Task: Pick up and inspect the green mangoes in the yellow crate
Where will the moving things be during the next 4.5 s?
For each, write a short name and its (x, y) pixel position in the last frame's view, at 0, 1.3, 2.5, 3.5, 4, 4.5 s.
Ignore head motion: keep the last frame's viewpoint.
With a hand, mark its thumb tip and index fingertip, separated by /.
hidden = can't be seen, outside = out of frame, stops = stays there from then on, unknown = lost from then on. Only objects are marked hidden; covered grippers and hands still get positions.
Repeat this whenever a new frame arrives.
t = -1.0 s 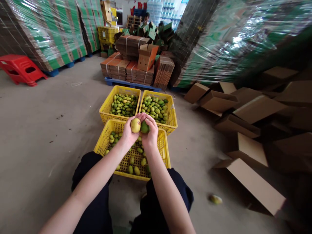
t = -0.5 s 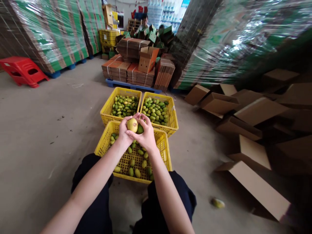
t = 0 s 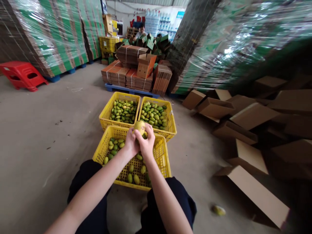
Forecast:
yellow mango with a blemish: (139, 127) (150, 126) (148, 131) (148, 133) (147, 136) (148, 138)
dark green mango: hidden (137, 123) (132, 127) (135, 132) (134, 133) (135, 135)
right hand: (135, 131)/(138, 127) (149, 128)/(153, 123) (150, 124)/(146, 123) (154, 127)/(153, 123) (151, 129)/(151, 127) (153, 132)/(152, 128)

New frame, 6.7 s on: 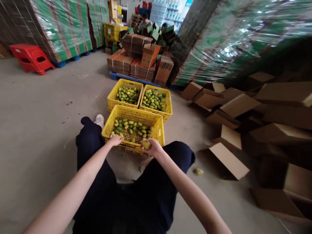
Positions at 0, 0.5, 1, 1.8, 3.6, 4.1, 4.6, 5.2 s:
yellow mango with a blemish: (146, 144) (148, 148) (163, 99) hidden hidden hidden hidden hidden
light green mango: hidden hidden hidden hidden (126, 108) (119, 104) (121, 103) (136, 109)
left hand: (124, 139)/(121, 142) (125, 139)/(122, 142) (126, 139)/(123, 144) (132, 142)/(129, 146) (127, 103)/(129, 106) (117, 100)/(121, 102) (120, 100)/(122, 101) (136, 109)/(136, 107)
right hand: (145, 142)/(146, 139) (148, 144)/(148, 141) (164, 104)/(162, 104) (142, 131)/(141, 131) (132, 134)/(132, 133) (119, 125)/(119, 125) (121, 122)/(123, 122) (145, 114)/(146, 112)

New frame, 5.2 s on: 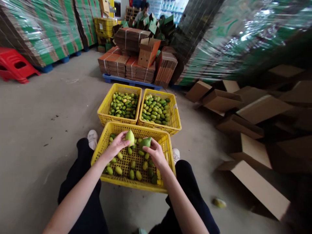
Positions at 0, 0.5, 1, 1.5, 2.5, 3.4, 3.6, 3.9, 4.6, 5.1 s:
light green mango: (130, 138) (138, 146) (137, 146) (136, 148) (137, 144) (129, 151) (128, 149) (129, 150) (131, 148) (131, 143)
dark green mango: (145, 143) (149, 146) (146, 148) (145, 152) (147, 144) (144, 157) (147, 157) (147, 155) (148, 151) (155, 146)
left hand: (130, 140)/(130, 133) (142, 151)/(139, 141) (140, 153)/(139, 143) (135, 142)/(137, 147) (136, 146)/(134, 139) (131, 143)/(133, 145) (129, 142)/(131, 144) (128, 143)/(131, 139) (128, 142)/(133, 141) (131, 141)/(133, 136)
right hand: (143, 148)/(145, 141) (148, 148)/(147, 140) (146, 151)/(143, 141) (147, 144)/(146, 145) (149, 146)/(150, 143) (144, 147)/(140, 148) (148, 148)/(144, 148) (149, 148)/(149, 143) (150, 147)/(149, 146) (152, 147)/(157, 139)

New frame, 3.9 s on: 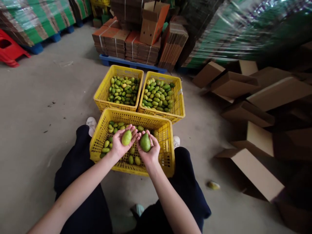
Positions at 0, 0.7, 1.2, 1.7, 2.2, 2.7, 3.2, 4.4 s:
light green mango: (127, 137) (128, 136) (129, 130) (135, 133) (134, 136) (135, 132) (131, 131) (115, 170)
dark green mango: (145, 142) (146, 139) (154, 134) (148, 137) (146, 138) (145, 136) (146, 137) (138, 171)
left hand: (125, 131)/(129, 126) (125, 129)/(130, 128) (129, 128)/(132, 124) (137, 140)/(138, 128) (135, 143)/(137, 130) (135, 136)/(135, 127) (131, 132)/(134, 127) (112, 161)/(124, 163)
right hand: (148, 135)/(148, 131) (150, 135)/(148, 134) (151, 135)/(157, 126) (143, 142)/(150, 133) (142, 142)/(145, 134) (145, 140)/(147, 131) (145, 135)/(146, 134) (142, 161)/(137, 161)

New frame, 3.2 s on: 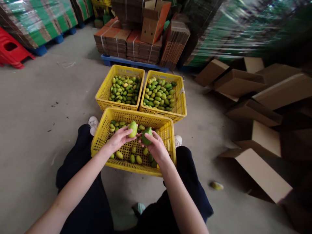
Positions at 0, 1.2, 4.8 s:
light green mango: (132, 129) (116, 167) hidden
dark green mango: (147, 136) (139, 169) hidden
left hand: (132, 130)/(135, 126) (113, 159)/(124, 160) (119, 155)/(119, 158)
right hand: (145, 133)/(146, 133) (143, 159)/(138, 159) unknown

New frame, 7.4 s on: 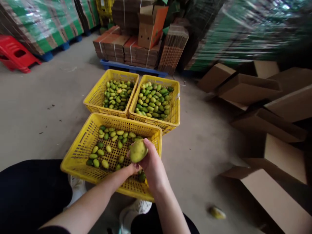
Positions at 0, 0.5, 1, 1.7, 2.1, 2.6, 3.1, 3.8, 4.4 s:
yellow-green mango: (138, 151) (132, 130) (127, 125) (128, 118) (132, 121) (128, 123) (127, 123) (128, 116) (128, 117)
green mango: hidden (122, 125) (96, 124) (101, 119) (105, 119) (102, 119) (100, 118) (98, 115) (104, 116)
right hand: (144, 139)/(136, 145) (129, 135)/(126, 133) (101, 144)/(117, 128) (112, 127)/(125, 115) (113, 133)/(130, 112) (107, 134)/(119, 117) (116, 121)/(124, 116) (109, 127)/(125, 112) (113, 120)/(118, 113)

